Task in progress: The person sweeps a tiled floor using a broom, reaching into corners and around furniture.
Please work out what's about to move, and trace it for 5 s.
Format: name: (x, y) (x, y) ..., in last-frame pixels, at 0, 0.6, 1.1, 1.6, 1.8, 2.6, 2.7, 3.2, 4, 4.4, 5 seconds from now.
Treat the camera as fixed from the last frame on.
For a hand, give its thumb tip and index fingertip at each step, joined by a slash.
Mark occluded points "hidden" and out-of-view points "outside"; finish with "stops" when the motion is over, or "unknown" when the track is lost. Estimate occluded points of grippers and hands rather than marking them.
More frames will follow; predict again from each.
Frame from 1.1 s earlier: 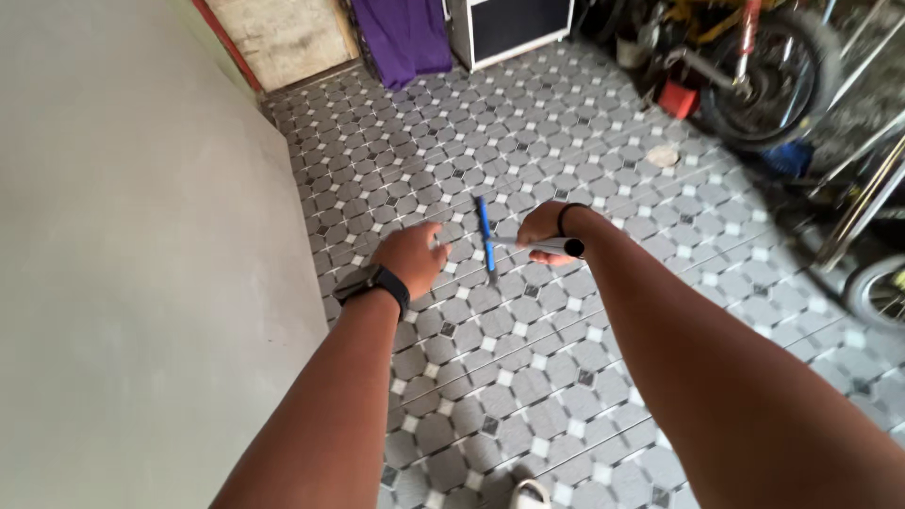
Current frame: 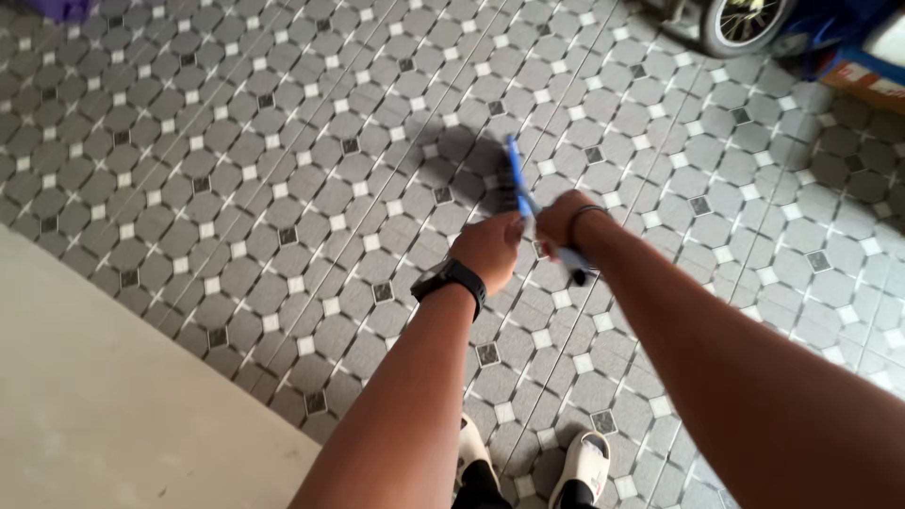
blue broom with gray handle: (530, 206) (533, 197) (515, 211) (512, 205) (540, 233) (612, 235) (616, 222) (547, 295) (567, 258) (613, 272) (721, 222)
left hand: (514, 221)/(517, 219) (479, 197)/(470, 194) (498, 203)/(490, 199) (511, 199)/(504, 194) (518, 207)/(509, 199) (535, 229)/(523, 221) (548, 232)/(534, 222) (603, 314)/(583, 321) (588, 283)/(565, 288) (624, 298)/(610, 302) (718, 253)/(726, 270)
right hand: (540, 238)/(546, 247) (549, 239)/(556, 242) (544, 236)/(542, 247) (531, 232)/(532, 245) (575, 267)/(574, 284) (638, 268)/(639, 281) (624, 277)/(629, 278) (596, 341)/(595, 334) (617, 315)/(614, 308) (633, 333)/(638, 333) (703, 277)/(711, 290)

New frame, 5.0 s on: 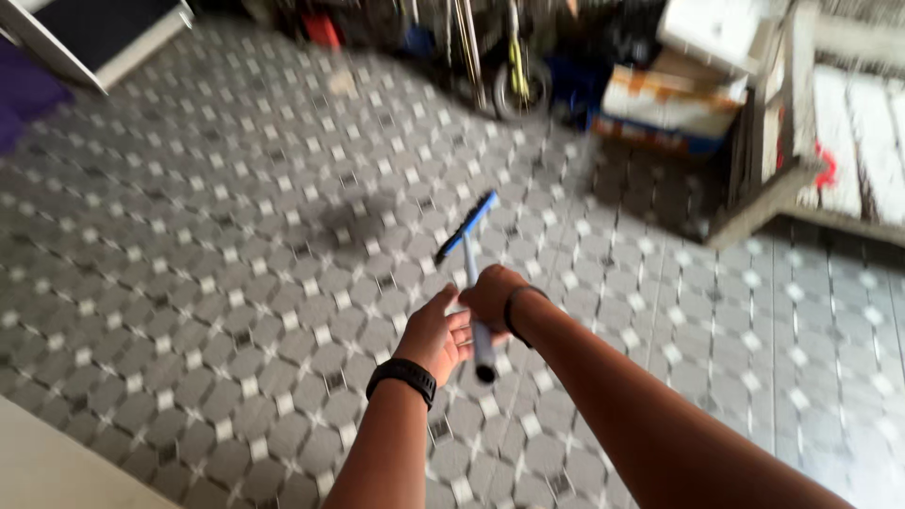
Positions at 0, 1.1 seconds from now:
blue broom with gray handle: (471, 263) (351, 97)
left hand: (454, 282)/(471, 294) (344, 32)/(358, 66)
right hand: (469, 304)/(482, 313) (357, 48)/(357, 57)

